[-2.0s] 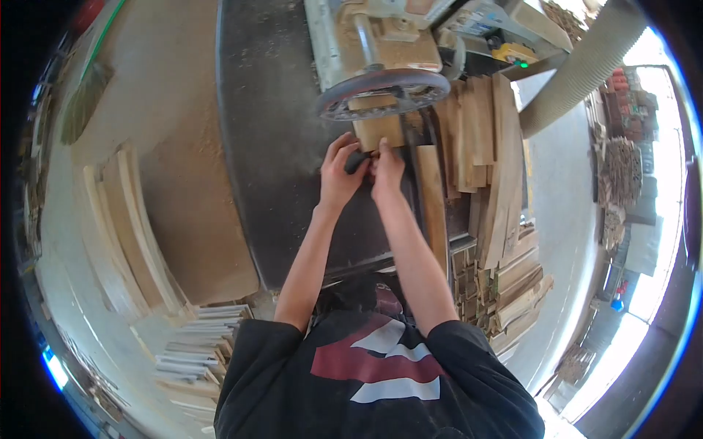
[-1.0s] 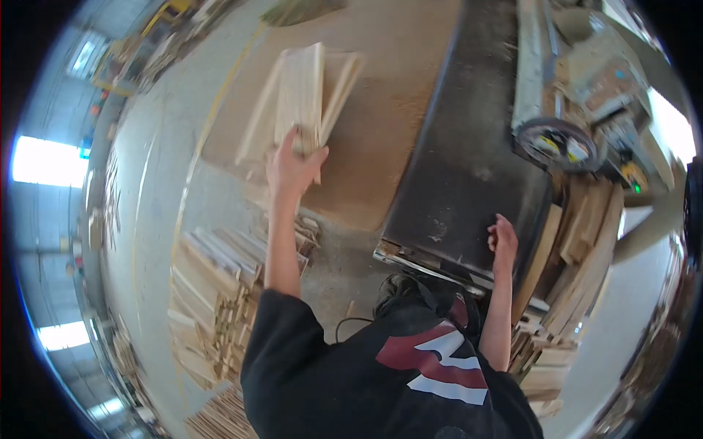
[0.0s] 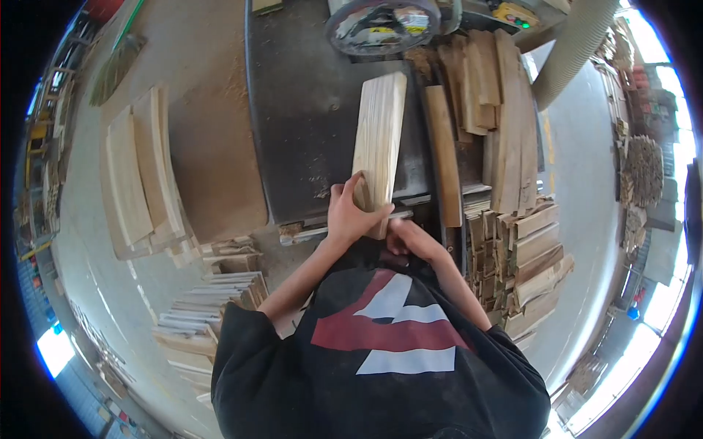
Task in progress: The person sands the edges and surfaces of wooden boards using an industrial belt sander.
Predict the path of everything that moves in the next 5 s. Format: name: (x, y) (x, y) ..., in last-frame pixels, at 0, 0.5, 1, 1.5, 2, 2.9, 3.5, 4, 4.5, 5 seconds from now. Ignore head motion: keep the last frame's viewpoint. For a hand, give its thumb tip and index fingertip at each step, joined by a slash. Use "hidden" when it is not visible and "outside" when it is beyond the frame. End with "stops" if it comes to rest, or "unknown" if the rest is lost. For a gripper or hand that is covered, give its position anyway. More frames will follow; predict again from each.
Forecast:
short tan wooden board: (267, 5) (267, 5) (267, 5) (267, 5) outside (260, 110) (375, 135) (397, 106) (396, 76) hidden
pale wooden board with brown streak: (379, 148) (386, 143) (394, 98) (387, 60) (402, 50) hidden hidden outside stops
left hand: (387, 206)/(357, 172) (383, 176)/(356, 147) (397, 129)/(372, 114) (353, 62)/(345, 64) (284, 1)/outside (254, 162)/(254, 143) (388, 186)/(360, 153) (401, 132)/(374, 102) (380, 80)/(374, 75) (267, 137)/(249, 117)
right hand: (391, 218)/(381, 234) (395, 206)/(393, 217) (413, 164)/(403, 182) (403, 110)/(394, 124) (401, 94)/(390, 110) (383, 164)/(376, 173) (401, 197)/(395, 215) (408, 146)/(399, 159) (397, 82)/(391, 94) (377, 95)/(376, 100)

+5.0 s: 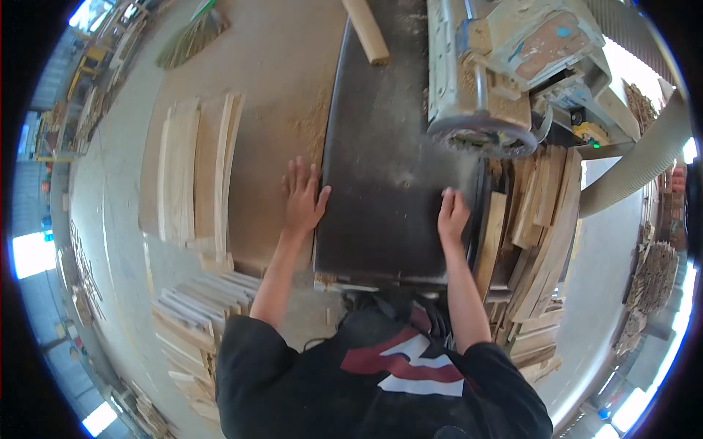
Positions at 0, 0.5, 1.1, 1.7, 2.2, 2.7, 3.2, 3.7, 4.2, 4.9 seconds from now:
short tan wooden board: hidden hidden hidden hidden hidden hidden outside outside (396, 19) (424, 258)
pale wooden board with brown streak: (365, 30) (399, 7) (454, 253) (510, 282) (554, 237) (535, 187) hidden hidden hidden hidden
left hand: (334, 192)/(323, 166) (402, 55)/(386, 36) (381, 254)/(377, 231) (450, 260)/(444, 225) (473, 211)/(462, 182) (463, 175)/(459, 164) (395, 238)/(396, 229) (364, 100)/(358, 93) (384, 62)/(370, 44) (411, 269)/(396, 239)
right hand: (450, 189)/(446, 192) (448, 192)/(448, 198) (452, 243)/(449, 242) (446, 277)/(429, 291) (466, 234)/(448, 245) (474, 173)/(453, 184) (467, 182)/(453, 182) (446, 223)/(450, 215) (436, 223)/(443, 215) (412, 307)/(421, 317)

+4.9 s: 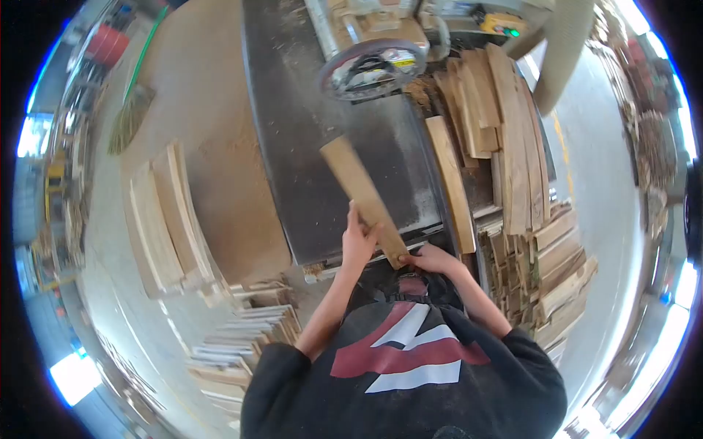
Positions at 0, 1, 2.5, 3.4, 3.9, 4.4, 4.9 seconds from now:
short tan wooden board: (364, 200) (393, 113) hidden hidden hidden hidden hidden
narrow rough-edged wooden board: (181, 214) (181, 214) (185, 195) (394, 180) (402, 143) (398, 116) hidden
left hand: (380, 225)/(354, 203) (393, 110)/(383, 101) (215, 247)/(189, 230) (391, 216)/(377, 191) (411, 156)/(390, 140) (381, 120)/(376, 114) (253, 211)/(245, 204)
right hand: (400, 262)/(416, 270) (409, 143)/(406, 161) (380, 167)/(376, 168) (395, 246)/(398, 254) (418, 183)/(408, 202) (398, 124)/(393, 140) (374, 103)/(371, 117)

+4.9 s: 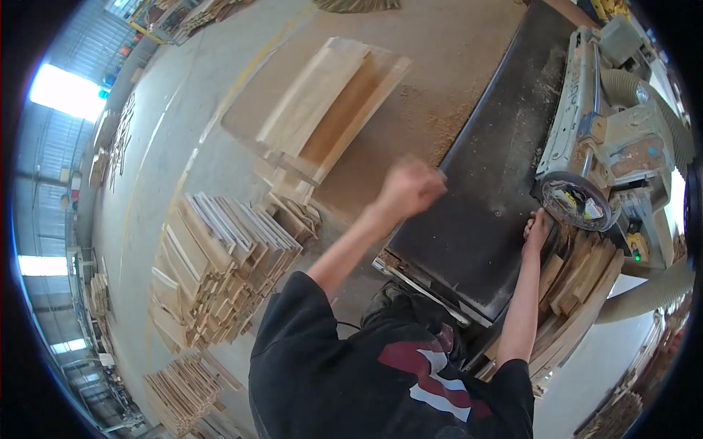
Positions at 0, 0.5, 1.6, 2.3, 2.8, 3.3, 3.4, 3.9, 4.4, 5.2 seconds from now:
wooden board with dark crack: (313, 97) (335, 107) (464, 248) (484, 258) (511, 255) (523, 238) (524, 234) (536, 217) (536, 215) (542, 203)
left hand: (436, 188)/(437, 178) (341, 155)/(315, 123) (432, 250)/(472, 257) (442, 302)/(460, 260) (475, 293)/(499, 263) (491, 268)/(517, 238) (494, 261)/(519, 232) (515, 232)/(535, 198) (515, 230)/(529, 183) (513, 217)/(516, 188)
right hand: (544, 210)/(532, 216) (505, 264)/(495, 266) (454, 314)/(467, 302) (466, 316)/(463, 325) (493, 307)/(500, 305) (513, 277)/(518, 271) (518, 271)/(521, 266) (537, 238)/(541, 233) (537, 235)/(538, 229) (544, 228)/(546, 226)

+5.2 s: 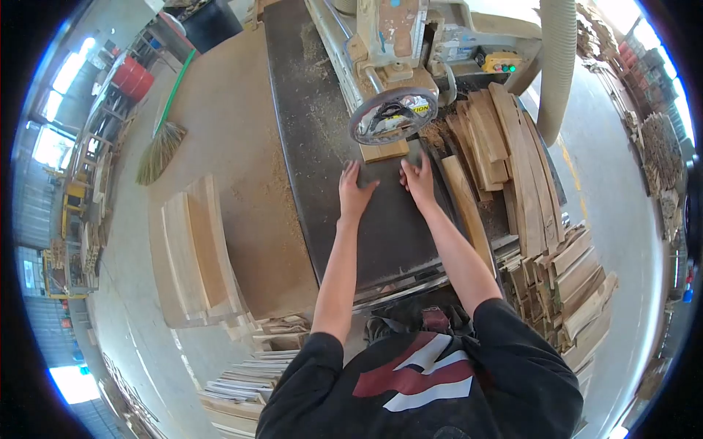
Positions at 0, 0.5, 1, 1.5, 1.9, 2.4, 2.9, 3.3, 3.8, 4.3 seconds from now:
wooden board with dark crack: (384, 148) (384, 148) (366, 139) (376, 145) hidden hidden hidden hidden hidden hidden
medium-width light wooden board: (182, 255) (182, 255) (181, 255) (185, 258) (201, 264) (348, 253) (404, 222) (421, 203) (413, 174) (411, 165)
left hand: (377, 182)/(356, 163) (222, 261)/(209, 257) (187, 266)/(167, 270) (214, 272)/(187, 274) (226, 284)/(200, 278) (345, 282)/(355, 268) (399, 255)/(388, 243) (421, 231)/(413, 226) (400, 177)/(393, 177) (393, 179)/(389, 178)
right hand: (405, 160)/(409, 154) (407, 199)/(402, 213) (382, 141)/(378, 154) (379, 143)/(374, 158) (360, 163)/(365, 167) (394, 301)/(399, 300) (430, 278)/(429, 288) (451, 256)/(444, 276) (432, 205)/(426, 221) (425, 183)/(418, 199)

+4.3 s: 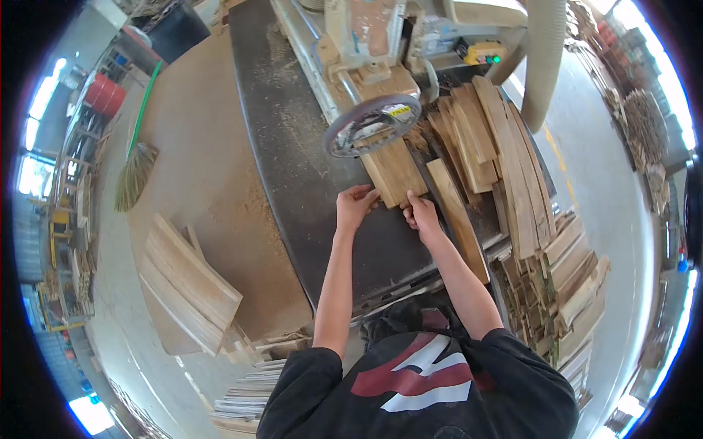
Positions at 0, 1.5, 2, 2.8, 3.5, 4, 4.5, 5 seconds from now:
wooden board with dark crack: hidden hidden hidden (258, 63) (258, 63) (258, 63) (244, 74) (283, 178)
very wide brown wooden board: (189, 283) (179, 315) (232, 327) (379, 242) (374, 181) (325, 124) (294, 98) (294, 98)
two-tone brown wooden board: hidden hidden (173, 275) (272, 270) stops
left hand: (376, 189)/(372, 187) (308, 327)/(318, 318) (285, 364)/(266, 354) (368, 320)/(349, 297) (373, 268)/(352, 251) (332, 205)/(322, 193) (256, 101)/(240, 100) (328, 214)/(307, 202)
right hand: (410, 191)/(404, 207) (230, 301)/(238, 298) (320, 307)/(325, 308) (434, 287)/(431, 291) (432, 231)/(425, 249) (410, 182)/(404, 200) (383, 179)/(385, 190) (377, 198)/(379, 203)

